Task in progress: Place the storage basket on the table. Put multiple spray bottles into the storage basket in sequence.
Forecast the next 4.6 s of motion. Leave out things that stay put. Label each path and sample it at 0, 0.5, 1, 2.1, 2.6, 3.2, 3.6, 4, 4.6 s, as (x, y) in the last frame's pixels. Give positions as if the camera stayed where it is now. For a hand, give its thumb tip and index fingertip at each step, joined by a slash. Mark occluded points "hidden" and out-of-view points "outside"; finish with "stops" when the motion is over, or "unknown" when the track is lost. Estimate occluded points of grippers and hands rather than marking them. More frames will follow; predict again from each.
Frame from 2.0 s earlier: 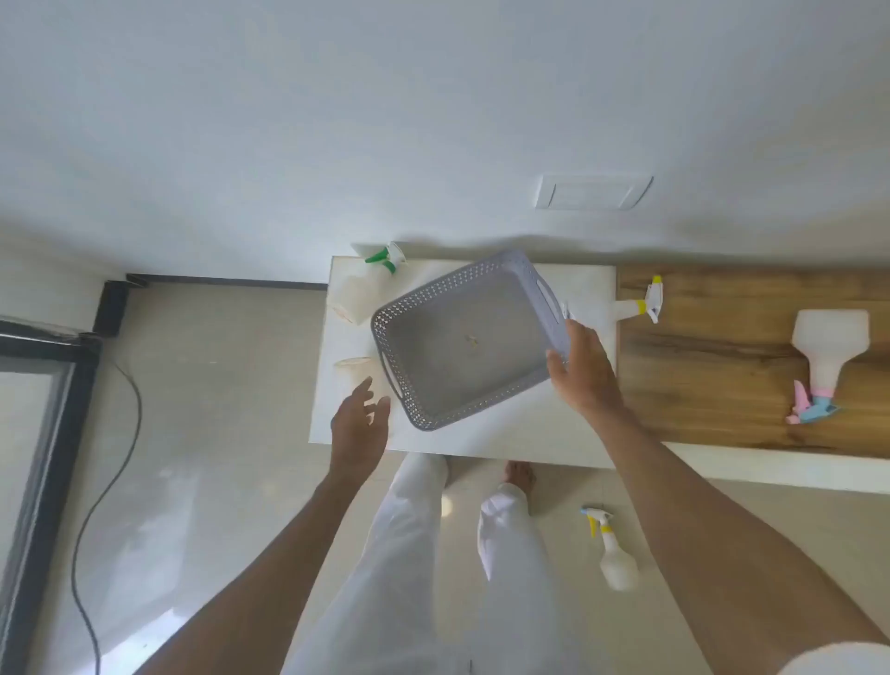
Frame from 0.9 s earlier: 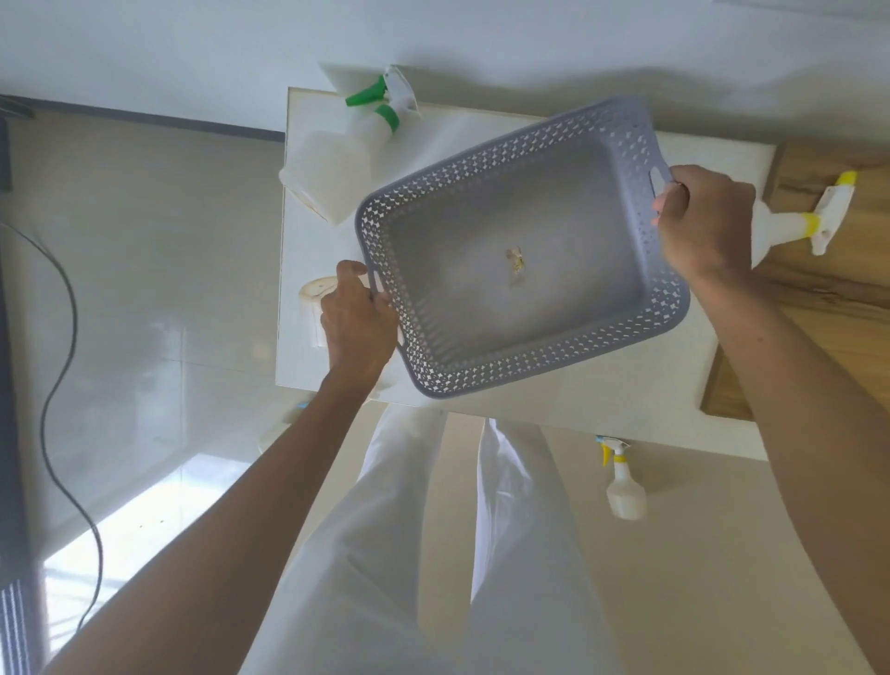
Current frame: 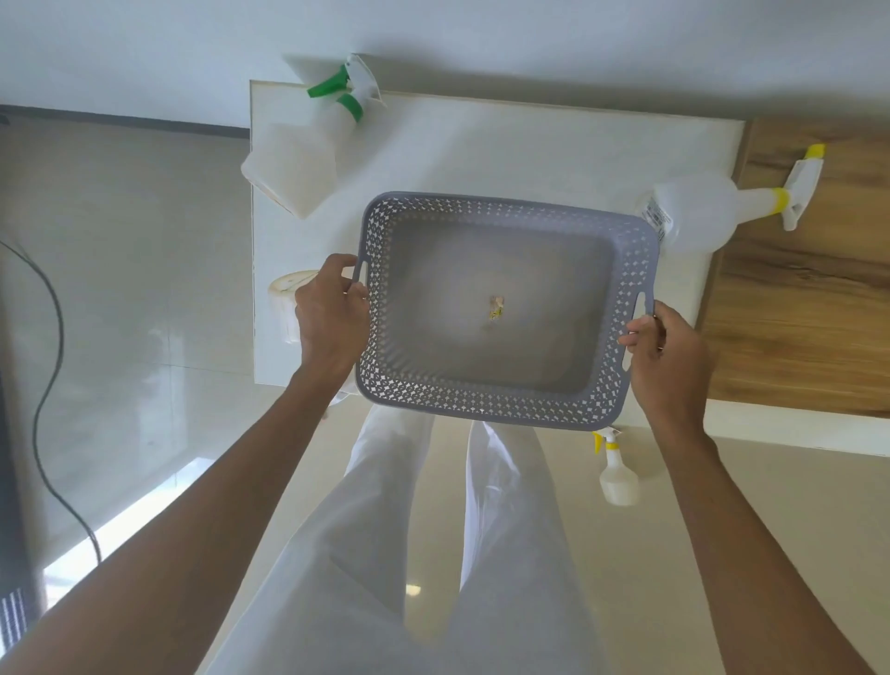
spray bottle with white head and yellow collar: (288, 303) (288, 303) (288, 303) (448, 306) (429, 246) (417, 257) stops
spray bottle with green trigger and collar: (306, 153) (306, 153) (306, 153) (306, 153) (306, 153) (306, 153) (306, 153) (287, 132) (359, 474)
left hand: (349, 289)/(354, 261) (353, 273)/(355, 260) (330, 309)/(279, 273) (469, 367)/(405, 274) (445, 294)/(397, 225) (418, 293)/(380, 232) (298, 165)/(253, 102) (325, 175)/(262, 128) (409, 523)/(367, 407)
right hand: (656, 323)/(635, 335) (655, 314)/(637, 311) (631, 375)/(628, 354) (420, 248)/(436, 223) (416, 249)/(429, 229) (401, 271)/(408, 247) (414, 307)/(454, 240) (497, 234)/(526, 211) (331, 467)/(352, 392)

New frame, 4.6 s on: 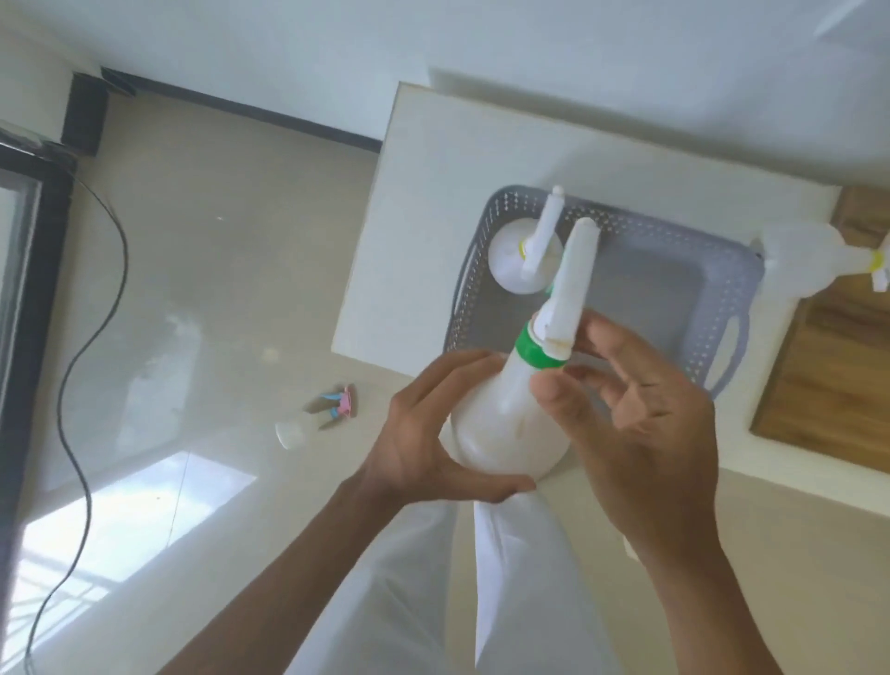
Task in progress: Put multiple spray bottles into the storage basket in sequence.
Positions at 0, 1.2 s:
spray bottle with green trigger and collar: (517, 404) (510, 328)
left hand: (534, 475)/(501, 360) (496, 363)/(474, 310)
right hand: (542, 366)/(557, 309) (498, 356)/(523, 319)

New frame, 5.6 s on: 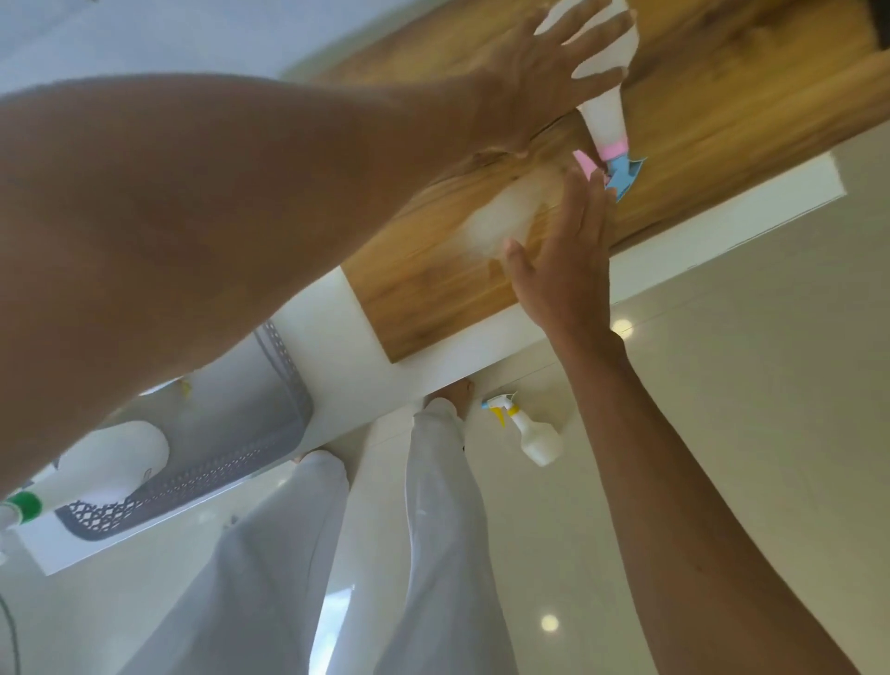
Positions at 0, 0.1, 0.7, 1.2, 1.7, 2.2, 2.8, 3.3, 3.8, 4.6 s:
spray bottle with blue head and pink trigger: (598, 70) (581, 84) (428, 211) (243, 366) (176, 436) (209, 428) stops
spray bottle with pink head and blue trigger: (224, 569) (224, 569) (224, 569) (224, 569) (224, 569) (224, 569) (224, 569) (224, 569) (224, 569) (150, 664)

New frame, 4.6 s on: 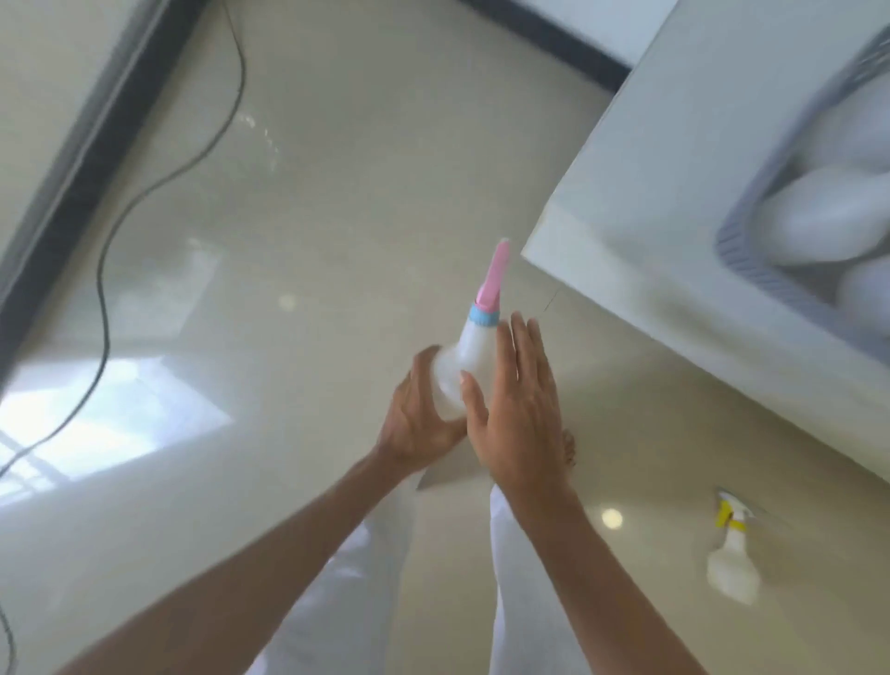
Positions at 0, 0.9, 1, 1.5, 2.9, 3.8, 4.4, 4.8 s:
spray bottle with pink head and blue trigger: (464, 359) outside outside outside outside stops
spray bottle with yellow trigger and blue nozzle: (733, 562) (733, 562) (733, 562) (733, 562) (733, 562) (743, 556) (771, 606) outside
left hand: (479, 408)/(443, 357) outside outside outside outside (764, 596)/(732, 554) (783, 643)/(776, 588) outside
right hand: (470, 370)/(508, 324) outside outside outside outside (783, 572)/(788, 566) (819, 591)/(805, 585) outside

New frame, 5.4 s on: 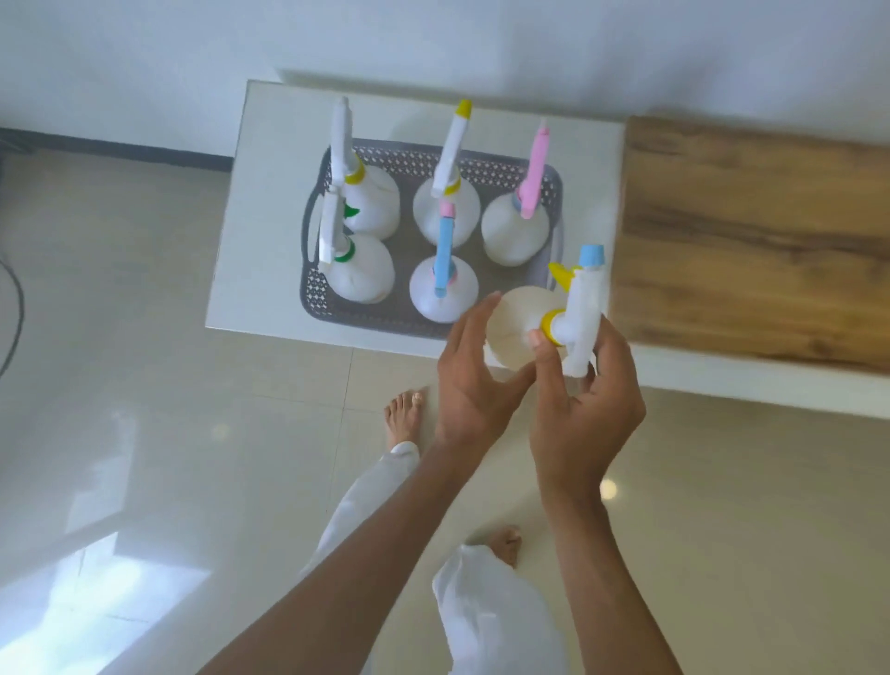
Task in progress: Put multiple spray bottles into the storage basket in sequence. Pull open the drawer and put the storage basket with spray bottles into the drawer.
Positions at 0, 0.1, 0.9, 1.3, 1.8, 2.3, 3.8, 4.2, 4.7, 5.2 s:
spray bottle with yellow trigger and blue nozzle: (535, 328) (531, 312) (508, 292) (505, 304) stops
white drawer: hidden hidden hidden hidden (394, 360) (383, 359) (387, 408) (385, 441) (391, 463) (371, 468)
left hand: (541, 357)/(491, 304) (532, 340)/(489, 292) (500, 320)/(486, 275) (329, 356)/(310, 317) (234, 358)/(214, 325) (229, 354)/(224, 320) (366, 492)/(353, 434) (357, 565)/(345, 497) (346, 623)/(338, 555) (293, 330)/(294, 318)
right hand: (545, 333)/(571, 316) (539, 313)/(562, 301) (499, 290)/(522, 277) (512, 323)/(562, 289) (412, 400)/(449, 373) (407, 394)/(440, 350) (372, 492)/(411, 445) (359, 559)/(402, 507) (348, 622)/(395, 565) (457, 463)/(471, 455)

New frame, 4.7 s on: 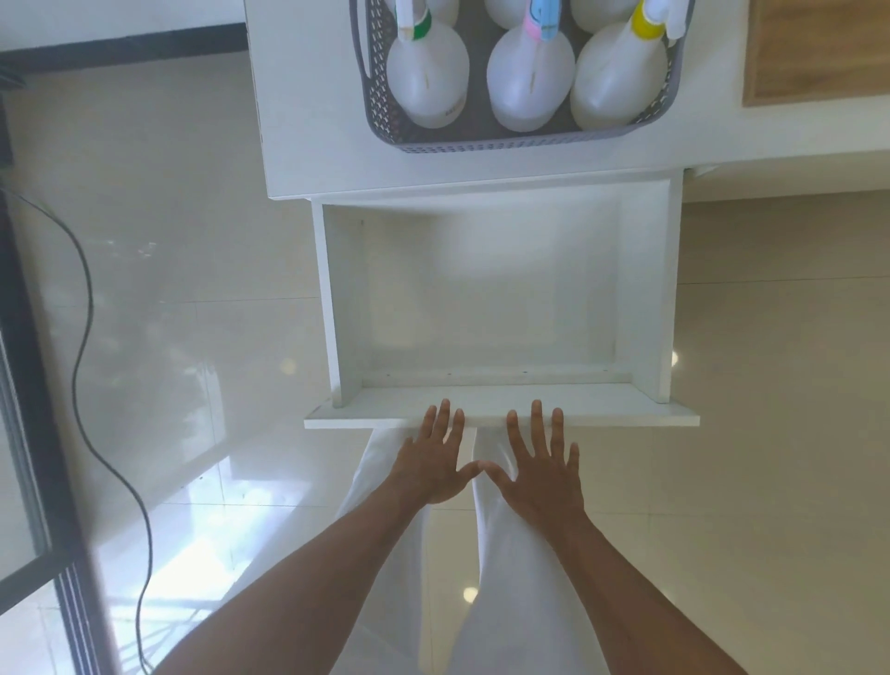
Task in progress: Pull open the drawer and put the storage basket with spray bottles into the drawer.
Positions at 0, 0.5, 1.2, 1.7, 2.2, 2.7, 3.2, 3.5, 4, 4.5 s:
gray perforated storage basket: (517, 67) (517, 67) (528, 18) (519, 39) (496, 190) (486, 300) (484, 297) (481, 295) (487, 297) (488, 294)
left hand: (483, 461)/(456, 409) (371, 162)/(366, 152) outside (362, 9)/(371, 24) (322, 196)/(340, 188) (338, 294)/(356, 286) (369, 304)/(379, 296) (379, 304)/(387, 298) (404, 307)/(405, 297) (400, 306)/(403, 298)
right hand: (485, 460)/(517, 409) (580, 284)/(588, 279) outside (666, 20)/outside (654, 180)/(641, 164) (625, 302)/(614, 286) (595, 301)/(584, 291) (577, 295)/(574, 290) (575, 296)/(577, 290) (582, 298)/(579, 290)

